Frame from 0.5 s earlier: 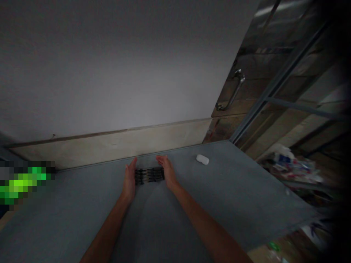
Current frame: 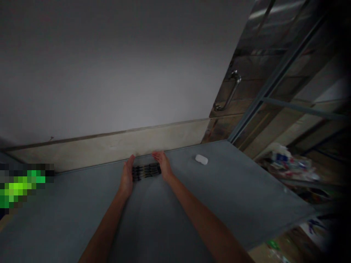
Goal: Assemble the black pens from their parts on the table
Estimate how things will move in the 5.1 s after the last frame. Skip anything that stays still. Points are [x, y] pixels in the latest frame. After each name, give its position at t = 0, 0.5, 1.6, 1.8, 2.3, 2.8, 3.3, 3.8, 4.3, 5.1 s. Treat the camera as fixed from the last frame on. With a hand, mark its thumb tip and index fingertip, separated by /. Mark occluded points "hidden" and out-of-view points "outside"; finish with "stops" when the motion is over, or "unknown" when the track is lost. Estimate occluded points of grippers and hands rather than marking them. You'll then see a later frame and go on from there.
black pen barrel: hidden [141, 177] [153, 190] [155, 189] [155, 191] stops
black pen grip section: hidden [153, 175] [155, 186] [155, 184] [153, 184] [157, 182] [156, 183] [158, 182] [157, 182] [153, 185]
left hand: [126, 161]/[134, 154] [145, 178]/[146, 178] [151, 191]/[152, 193] [150, 191]/[155, 188] [151, 194]/[154, 196] [153, 194]/[155, 191] [154, 192]/[155, 192] [152, 193]/[154, 193] [151, 192]/[154, 194] [154, 194]/[157, 193]
right hand: [163, 146]/[154, 154] [170, 153]/[156, 158] [158, 189]/[152, 195] [159, 188]/[155, 194] [160, 189]/[156, 191] [159, 190]/[159, 187] [160, 187]/[158, 191] [158, 187]/[156, 186] [156, 192]/[155, 189] [159, 189]/[156, 193]

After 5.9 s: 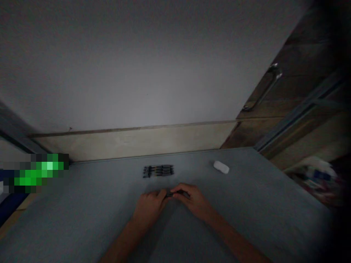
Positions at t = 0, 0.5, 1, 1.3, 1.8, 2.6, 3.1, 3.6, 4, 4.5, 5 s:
black pen barrel: [165, 195] [153, 190] [154, 189] [158, 192] [163, 195] [152, 192] stops
black pen grip section: [177, 193] [183, 179] [184, 170] [182, 172] [192, 166] stops
thin pen ink refill: hidden [162, 183] [162, 182] [167, 187] [169, 193] [173, 188] [174, 188] stops
left hand: [165, 198]/[165, 198] [157, 184]/[153, 196] [159, 185]/[155, 196] [160, 190]/[162, 195] [167, 195]/[166, 201] [166, 189]/[163, 191] [166, 189]/[163, 193] [165, 188]/[162, 194] [165, 187]/[159, 195] stops
right hand: [172, 195]/[170, 195] [184, 176]/[183, 177] [185, 176]/[180, 171] [182, 178]/[177, 175] [170, 191]/[164, 193] [177, 181]/[170, 186] [179, 179]/[172, 186] stops

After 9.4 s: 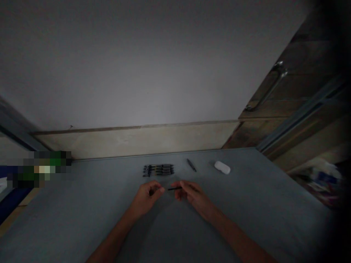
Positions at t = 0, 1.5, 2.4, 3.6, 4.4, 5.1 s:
black pen barrel: [152, 191] [154, 194] [160, 200] [150, 189] [148, 186] [148, 186]
black pen grip section: [191, 165] [191, 165] [191, 165] [192, 168] [177, 183] [178, 185]
thin pen ink refill: [174, 188] [175, 188] [167, 197] [158, 184] [160, 185] [160, 186]
left hand: [167, 188]/[161, 194] [164, 187]/[163, 195] [169, 197]/[164, 205] [155, 184]/[151, 193] [159, 185]/[154, 187] [158, 186]/[154, 188]
right hand: [179, 180]/[171, 186] [177, 183]/[172, 186] [167, 204]/[160, 185] [196, 172]/[190, 172] [177, 183]/[175, 182] [176, 183]/[174, 183]

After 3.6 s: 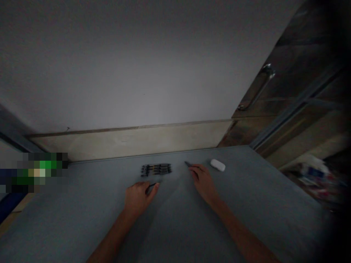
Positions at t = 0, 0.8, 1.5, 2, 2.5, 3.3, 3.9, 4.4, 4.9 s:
black pen barrel: [149, 188] [147, 185] [147, 185] [147, 186] [147, 187] [152, 188] [162, 191] [166, 193] [166, 188]
black pen grip section: [190, 166] [175, 181] [176, 183] [176, 183] [176, 182] [173, 185] [177, 189] [173, 192] [174, 187]
left hand: [153, 183]/[149, 192] [157, 184]/[153, 186] [157, 185]/[153, 187] [157, 185]/[153, 188] [157, 185]/[154, 188] [158, 186]/[153, 191] [162, 191]/[161, 194] [166, 195]/[166, 194] [160, 192]/[166, 188]
right hand: [193, 170]/[187, 171] [175, 181]/[173, 181] [174, 181]/[172, 181] [174, 182]/[171, 182] [175, 182]/[171, 182] [172, 185]/[168, 183] [170, 191]/[169, 188] [171, 186]/[180, 201] [172, 188]/[173, 189]

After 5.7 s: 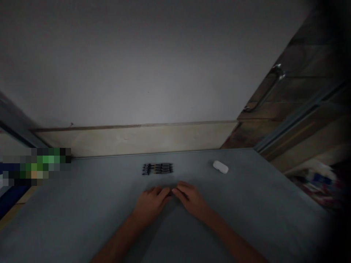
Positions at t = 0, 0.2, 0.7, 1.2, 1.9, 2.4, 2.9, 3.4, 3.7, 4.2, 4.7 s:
black pen barrel: [166, 194] [166, 193] [165, 192] [167, 194] [161, 190] [163, 189] [164, 191] [162, 187] [158, 184] [150, 181] [151, 183]
black pen grip section: [172, 193] [173, 191] [174, 190] [172, 193] [174, 190] [175, 190] [175, 191] [174, 187] [175, 183] [177, 178] [179, 179]
left hand: [165, 195]/[169, 193] [163, 193]/[166, 195] [164, 193]/[167, 191] [164, 193]/[165, 196] [164, 189]/[160, 194] [163, 189]/[163, 193] [164, 191]/[163, 194] [160, 186]/[161, 189] [158, 183]/[162, 176] [155, 179]/[158, 179] [161, 181]/[158, 184]
right hand: [172, 189]/[179, 200] [171, 191]/[170, 193] [171, 191]/[169, 194] [170, 189]/[176, 201] [170, 190]/[169, 192] [171, 189]/[169, 191] [171, 188]/[178, 200] [172, 186]/[174, 194] [174, 184]/[172, 185] [179, 177]/[177, 180] [181, 178]/[178, 178]

